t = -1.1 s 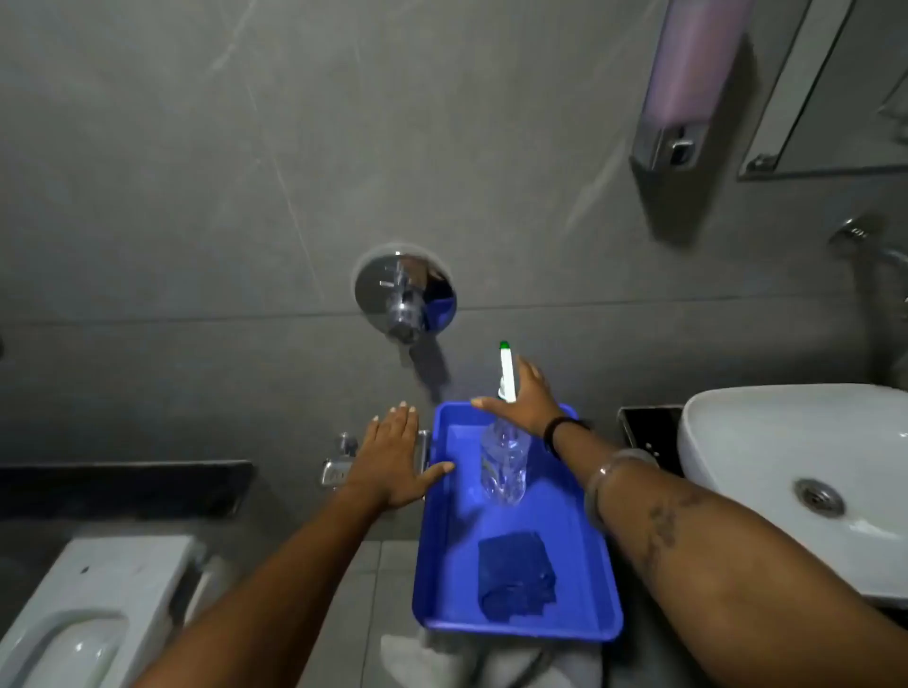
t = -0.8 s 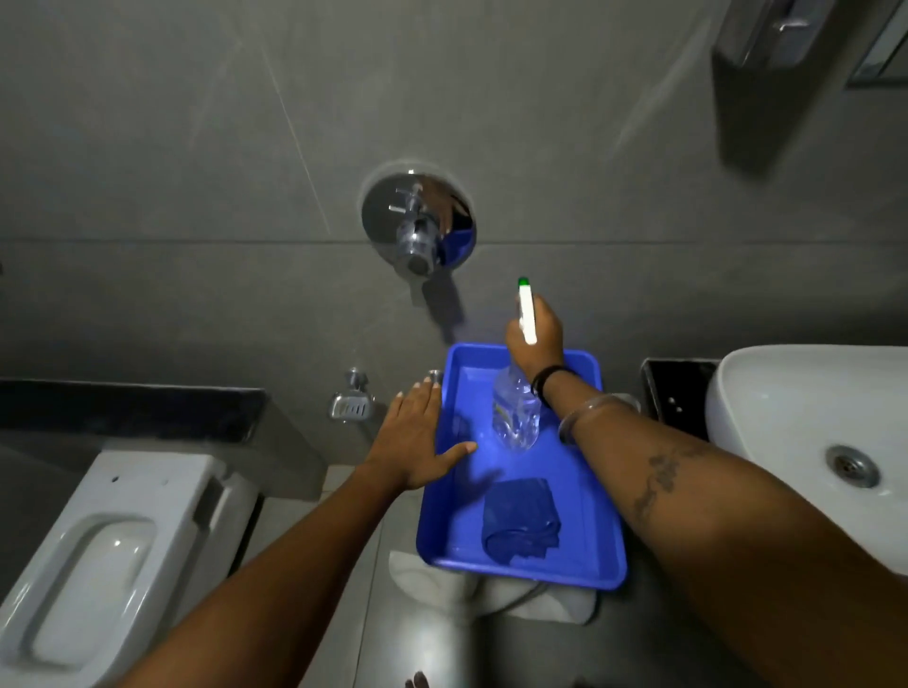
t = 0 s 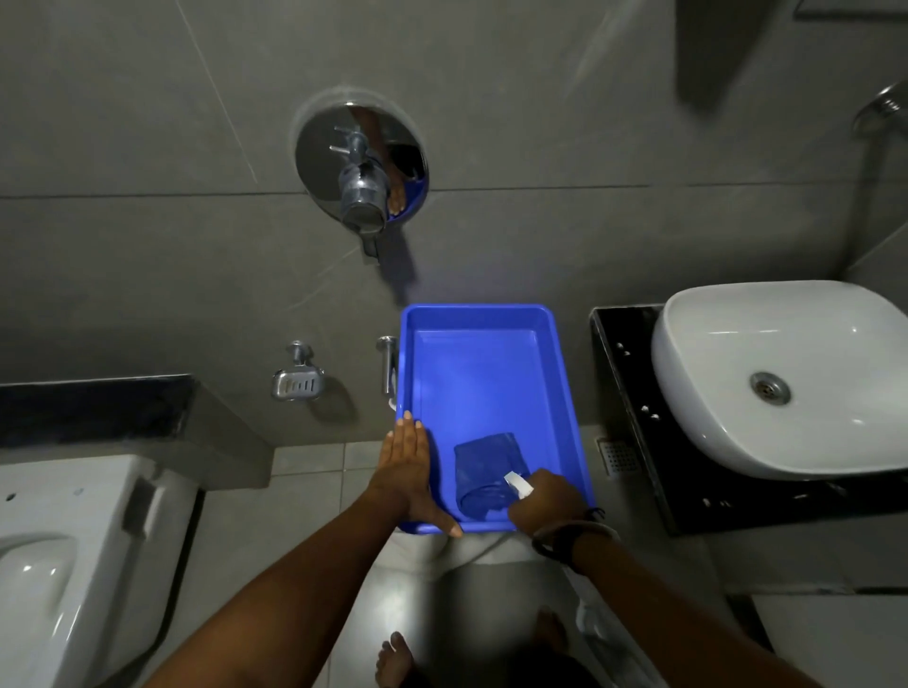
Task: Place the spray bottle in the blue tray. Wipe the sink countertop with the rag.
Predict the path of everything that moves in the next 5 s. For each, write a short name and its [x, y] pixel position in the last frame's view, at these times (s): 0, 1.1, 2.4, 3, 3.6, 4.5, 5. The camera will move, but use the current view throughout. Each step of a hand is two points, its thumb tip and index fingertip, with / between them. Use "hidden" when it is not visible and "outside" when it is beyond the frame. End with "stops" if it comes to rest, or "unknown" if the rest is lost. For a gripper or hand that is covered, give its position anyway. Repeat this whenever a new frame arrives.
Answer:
clear spray bottle with white and green nozzle: [599, 621] [516, 367] [477, 342] stops
blue rag: [488, 472] [488, 472] [504, 465] [657, 423] [720, 493] [643, 386] [627, 307]
left hand: [464, 530]/[416, 419] [462, 528]/[414, 417] [506, 436]/[519, 447] [667, 457]/[655, 432] [797, 587]/[736, 491] [681, 463]/[653, 384] [646, 380]/[639, 311]
right hand: [511, 503]/[525, 495] [519, 265]/[510, 247] [518, 453]/[531, 450] [804, 445]/[796, 434] [807, 409]/[826, 398] [791, 409]/[793, 395] [789, 411]/[795, 399]

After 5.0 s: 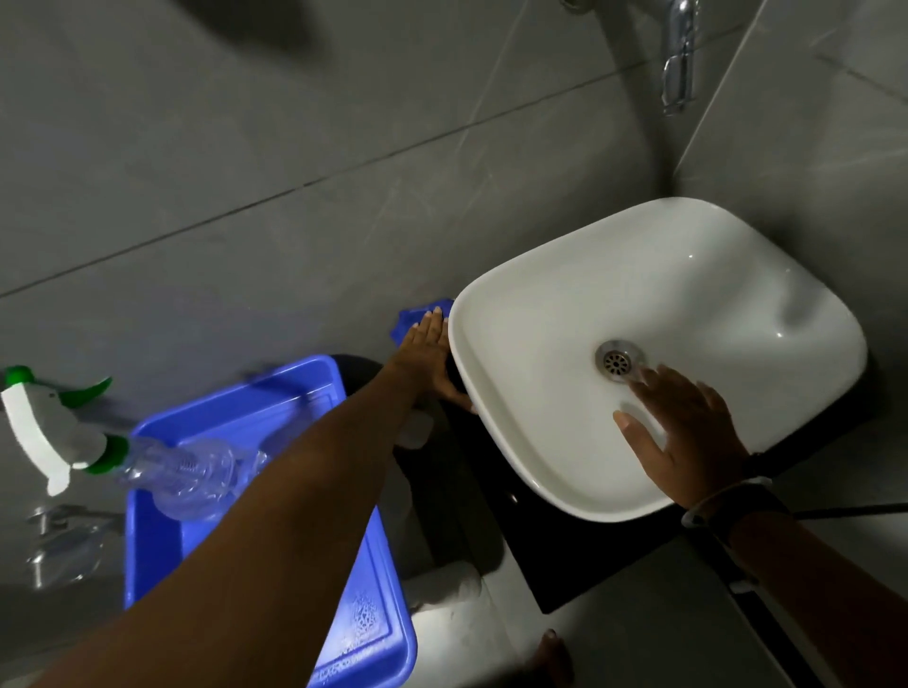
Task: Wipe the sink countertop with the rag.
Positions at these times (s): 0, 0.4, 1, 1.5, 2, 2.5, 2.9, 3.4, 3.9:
blue rag: [420, 321] [425, 379] [520, 540] [509, 553] [683, 524] [799, 435] [728, 494] [600, 555] outside
left hand: [473, 404]/[447, 312] [507, 483]/[466, 370] [627, 609]/[554, 527] [605, 422]/[523, 355] [600, 412]/[515, 351] [599, 412]/[514, 352] [604, 417]/[517, 354] [586, 427]/[513, 371] [402, 643]/[422, 630]
right hand: [620, 416]/[632, 385] [619, 415]/[632, 389] [677, 465]/[687, 437] [475, 587]/[507, 514] [676, 559]/[667, 488] [743, 454]/[778, 406] [644, 523]/[696, 468] [565, 665]/[547, 582] [500, 684]/[471, 650]

